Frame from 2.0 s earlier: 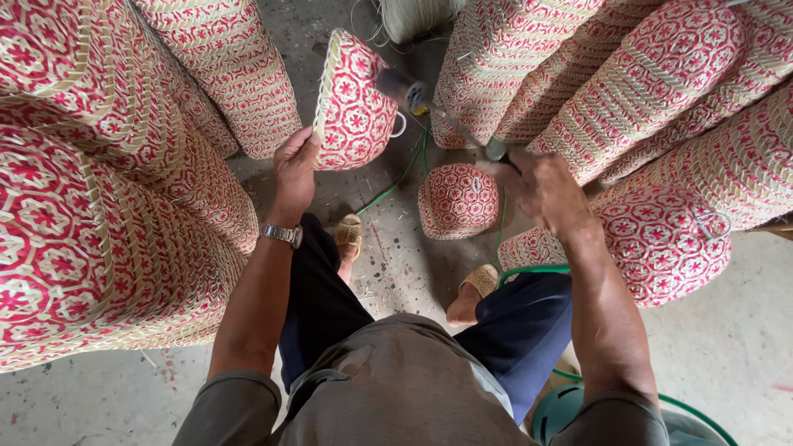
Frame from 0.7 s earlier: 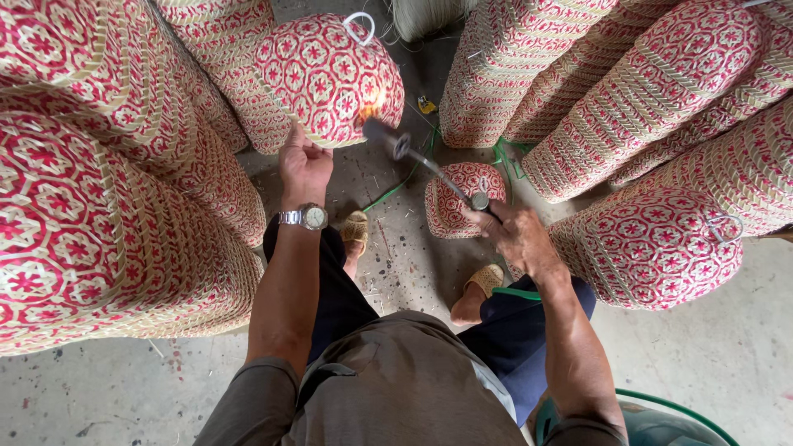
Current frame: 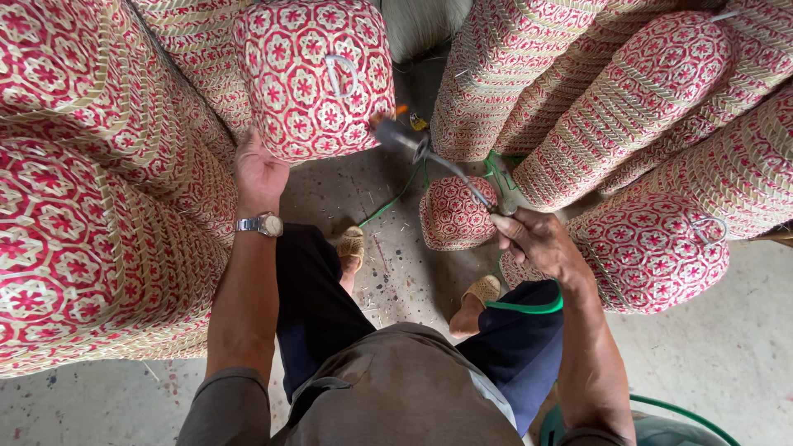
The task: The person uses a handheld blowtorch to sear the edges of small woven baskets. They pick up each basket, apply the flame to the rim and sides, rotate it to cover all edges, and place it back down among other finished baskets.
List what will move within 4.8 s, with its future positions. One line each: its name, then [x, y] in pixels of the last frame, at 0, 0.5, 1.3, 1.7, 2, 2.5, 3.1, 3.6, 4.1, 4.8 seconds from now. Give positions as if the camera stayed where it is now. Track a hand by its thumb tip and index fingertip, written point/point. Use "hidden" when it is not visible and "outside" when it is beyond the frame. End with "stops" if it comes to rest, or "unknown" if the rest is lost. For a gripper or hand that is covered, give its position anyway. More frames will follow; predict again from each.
handheld gas blowtorch: [451, 167] [432, 177] [489, 146] [456, 135] [465, 136] [469, 135] [452, 70] [485, 83] [487, 107] [410, 191]
small red-patterned woven basket: [315, 79] [313, 71] [332, 109] [356, 121] [313, 84] [315, 63] [359, 98] [388, 118] [426, 204] [395, 164]
left hand: [248, 122]/[259, 114] [261, 126]/[279, 107] [242, 110]/[258, 102] [320, 138]/[321, 121] [326, 151]/[330, 132] [328, 163]/[337, 139] [354, 184]/[366, 168] [403, 208]/[409, 189] [369, 190]/[326, 152] [355, 204]/[358, 194]
right hand: [499, 221]/[503, 240] [468, 228]/[473, 236] [530, 199]/[530, 222] [498, 184]/[501, 194] [503, 191]/[514, 194] [501, 189]/[516, 199] [478, 118]/[485, 125] [447, 156]/[467, 179] [487, 176]/[498, 184] [437, 228]/[447, 221]

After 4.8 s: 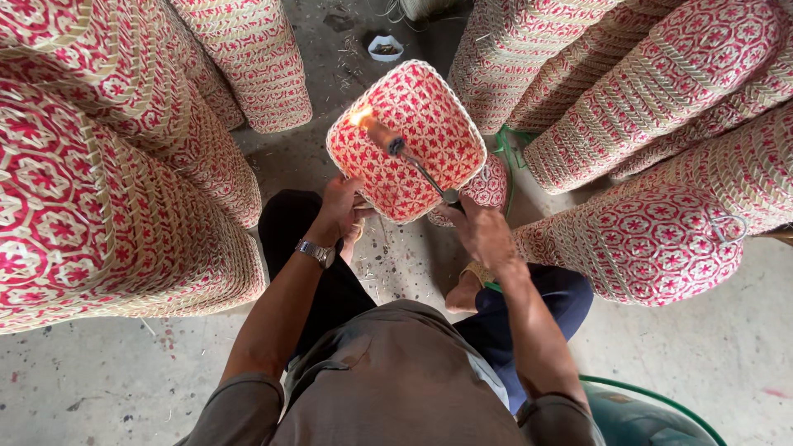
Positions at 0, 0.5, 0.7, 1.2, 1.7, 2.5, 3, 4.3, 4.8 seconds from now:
handheld gas blowtorch: [421, 170] [410, 157] [408, 162] [416, 152] [394, 157] [436, 155] [463, 135] [473, 126] [434, 150]
small red-patterned woven basket: [406, 140] [389, 124] [377, 103] [348, 82] [333, 75] [312, 67] [346, 79] [381, 94] [408, 108]
left hand: [362, 179]/[365, 170] [359, 175]/[361, 166] [347, 163]/[349, 153] [326, 153]/[320, 140] [318, 146]/[307, 132] [319, 141]/[318, 137] [326, 144]/[318, 132] [327, 102]/[331, 117] [352, 106]/[351, 119]
right hand: [447, 211]/[458, 204] [436, 199]/[444, 195] [435, 208]/[442, 196] [435, 196]/[454, 193] [424, 200]/[438, 194] [460, 201]/[479, 204] [480, 185]/[499, 180] [483, 178]/[500, 179] [459, 196]/[463, 187]

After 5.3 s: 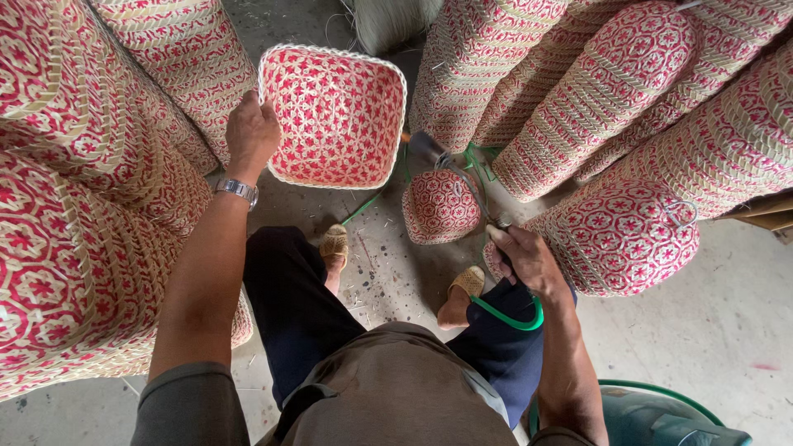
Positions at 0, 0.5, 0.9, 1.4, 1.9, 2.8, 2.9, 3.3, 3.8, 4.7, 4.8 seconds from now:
handheld gas blowtorch: [468, 177] [463, 162] [468, 171] [454, 176] [452, 186] [449, 186] [459, 186] [478, 160] [430, 148] [415, 171] [417, 148]
small red-patterned woven basket: [332, 118] [336, 128] [339, 121] [330, 109] [323, 112] [315, 86] [317, 80] [328, 116] [341, 117] [321, 111] [334, 121]
left hand: [270, 101]/[261, 102] [284, 95]/[279, 86] [297, 79]/[296, 68] [305, 69]/[300, 60] [304, 72]/[292, 43] [249, 108]/[263, 97] [249, 105]/[264, 90] [245, 114]/[259, 91] [303, 115]/[308, 98] [276, 131]/[276, 114] [284, 134]/[286, 118]
right hand: [495, 233]/[500, 255] [500, 211]/[505, 237] [497, 219]/[502, 244] [489, 228]/[490, 251] [482, 228]/[486, 252] [480, 231]/[484, 254] [489, 229]/[489, 251] [514, 205]/[501, 213] [484, 189]/[482, 205] [467, 207]/[462, 213] [468, 189]/[468, 199]

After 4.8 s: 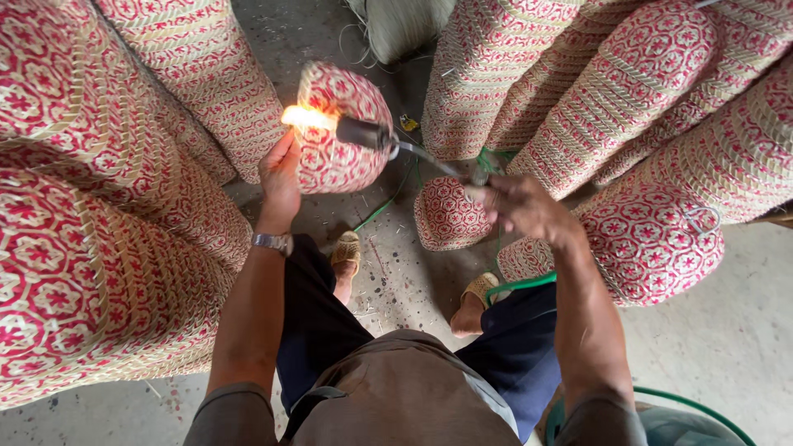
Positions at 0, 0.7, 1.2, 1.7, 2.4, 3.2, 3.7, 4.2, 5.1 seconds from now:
handheld gas blowtorch: [425, 155] [450, 188] [480, 144] [463, 155] [451, 170] [460, 150] [456, 162] [444, 156] [445, 155]
small red-patterned woven basket: [343, 129] [318, 108] [261, 25] outside outside outside hidden hidden outside
left hand: [295, 142]/[297, 127] [282, 150]/[284, 138] [237, 86]/[226, 58] outside [159, 5]/[167, 23] outside unknown
right hand: [476, 195]/[475, 205] [489, 219]/[493, 237] [508, 202]/[505, 229] [491, 196]/[487, 211] [479, 200]/[474, 211] [479, 192]/[473, 200] [476, 197]/[470, 203] [474, 202]/[467, 205] [462, 208]/[470, 220]

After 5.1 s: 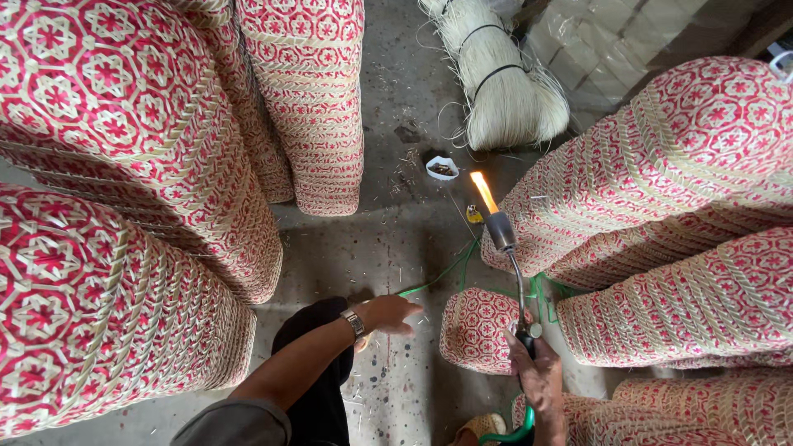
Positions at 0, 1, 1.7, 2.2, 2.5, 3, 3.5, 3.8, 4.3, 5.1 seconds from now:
handheld gas blowtorch: [517, 275] [512, 276] [507, 274] [507, 267] [509, 267] [542, 271] [569, 273] [569, 274] [596, 290] [545, 280]
short stack of nested woven baskets: [482, 331] [482, 331] [482, 331] [482, 331] [482, 331] [482, 331] [482, 331] [501, 303] [467, 290] [432, 329]
left hand: [409, 333]/[416, 309] [299, 22]/[280, 58] unknown
right hand: [511, 340]/[514, 355] [506, 346]/[507, 338] [504, 342]/[504, 330] [504, 332]/[503, 323] [505, 332]/[505, 323] [536, 328]/[542, 324] [567, 339]/[580, 322] [568, 336]/[580, 320] [573, 342]/[579, 346] [490, 346]/[497, 359]

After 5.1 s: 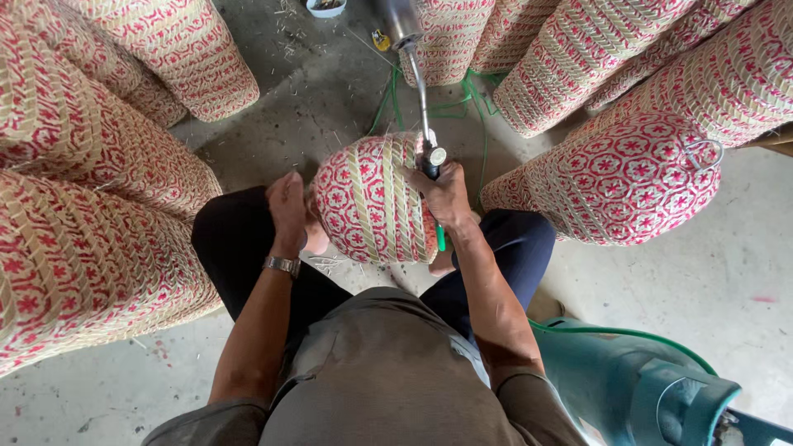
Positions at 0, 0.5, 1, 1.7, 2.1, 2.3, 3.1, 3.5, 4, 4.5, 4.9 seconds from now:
handheld gas blowtorch: [420, 89] [379, 172] [378, 175] [450, 107] [431, 129] [426, 126] [379, 134] [382, 114] [348, 153] [351, 139] [391, 103]
short stack of nested woven baskets: [377, 198] [387, 250] [388, 252] [395, 269] [357, 257] [357, 260] [348, 206] [355, 209] [364, 215] [351, 229] [341, 238]
small red-patterned woven basket: hidden hidden hidden [409, 222] [419, 153] [389, 140] stops
left hand: [298, 178]/[296, 170] [391, 217]/[380, 195] [387, 227]/[374, 205] [371, 252]/[375, 239] [396, 275]/[390, 246] [377, 266]/[383, 255] [379, 215]/[373, 210] [392, 251]/[395, 245] [417, 279]/[417, 263] [400, 294]/[402, 285] [344, 196]/[320, 148]
right hand: [405, 174]/[416, 182] [391, 235]/[397, 231] [391, 241]/[396, 237] [443, 184]/[461, 188] [442, 189]/[449, 182] [444, 191]/[448, 187] [397, 199]/[411, 187] [380, 199]/[386, 201] [369, 233]/[379, 227] [370, 226]/[379, 222] [371, 212]/[380, 207]

